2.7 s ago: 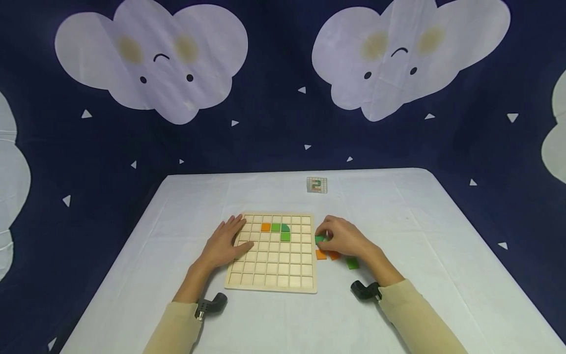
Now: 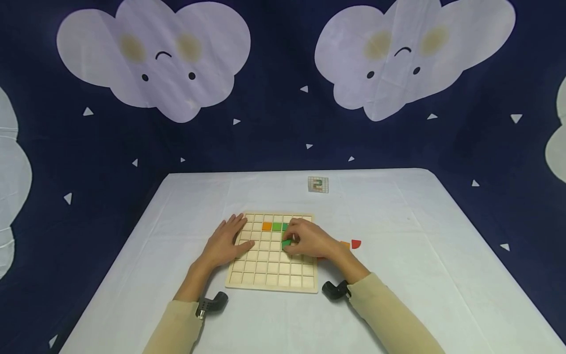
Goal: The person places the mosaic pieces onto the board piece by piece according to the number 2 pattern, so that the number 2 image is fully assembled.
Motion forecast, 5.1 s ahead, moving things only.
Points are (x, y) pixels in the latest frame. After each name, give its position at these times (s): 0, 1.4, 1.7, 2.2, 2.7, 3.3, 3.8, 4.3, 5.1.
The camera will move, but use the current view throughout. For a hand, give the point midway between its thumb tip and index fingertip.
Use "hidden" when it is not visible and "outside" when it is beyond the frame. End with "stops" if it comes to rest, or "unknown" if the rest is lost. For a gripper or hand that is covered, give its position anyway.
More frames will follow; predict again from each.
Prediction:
right hand: (285, 248) (296, 241) (304, 239) (314, 238) (325, 239) (329, 242) stops

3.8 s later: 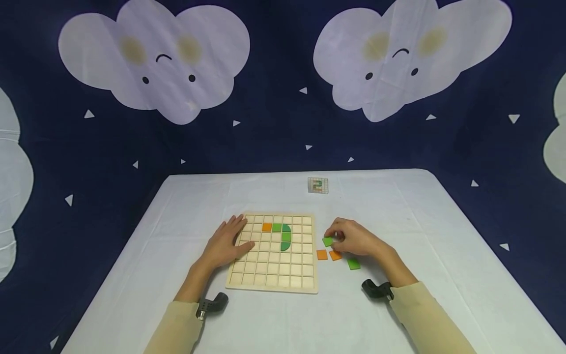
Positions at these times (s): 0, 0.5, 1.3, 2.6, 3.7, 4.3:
green square tile: (328, 241) (326, 240) (326, 241) (305, 239) (285, 243) (277, 244)
right hand: (330, 244) (329, 243) (328, 243) (306, 242) (285, 245) (277, 246)

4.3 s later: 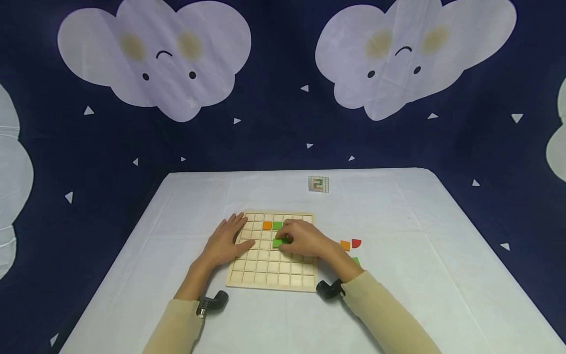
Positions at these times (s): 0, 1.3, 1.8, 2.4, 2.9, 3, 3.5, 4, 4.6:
right hand: (278, 245) (287, 242) (300, 242) (306, 241) (308, 240) (309, 241) (320, 241) (336, 239) (356, 239)

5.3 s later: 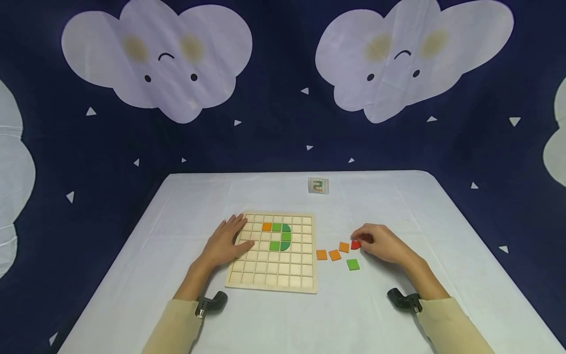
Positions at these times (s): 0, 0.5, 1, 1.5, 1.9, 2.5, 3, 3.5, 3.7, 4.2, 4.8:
red quarter-circle tile: (356, 245) (357, 244) (355, 249) (353, 252) (351, 251) (351, 246) (352, 246) (342, 241) (335, 238) (322, 238) (311, 239)
right hand: (357, 242) (359, 240) (359, 246) (356, 249) (350, 252) (351, 249) (353, 248) (343, 244) (336, 242) (322, 241) (312, 242)

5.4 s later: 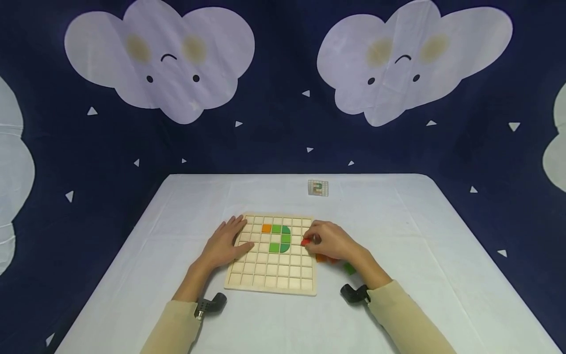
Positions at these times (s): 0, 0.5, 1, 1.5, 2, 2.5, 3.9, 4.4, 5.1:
red quarter-circle tile: (305, 242) (302, 243) (297, 242) (289, 240) (280, 238) (272, 242) (264, 248) stops
right hand: (307, 245) (304, 245) (297, 245) (289, 243) (279, 241) (271, 245) (268, 249) (286, 249) (312, 249)

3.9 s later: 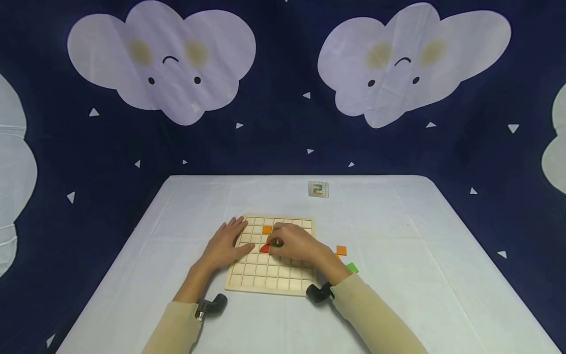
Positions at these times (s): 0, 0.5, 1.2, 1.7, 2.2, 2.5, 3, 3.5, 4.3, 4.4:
green square tile: (352, 267) (352, 267) (352, 267) (352, 267) (352, 267) (352, 267) (352, 267) (348, 266) (332, 256) (330, 257)
right hand: (269, 250) (287, 250) (312, 250) (325, 250) (337, 257) (342, 263) (351, 270) (351, 268) (333, 259) (331, 259)

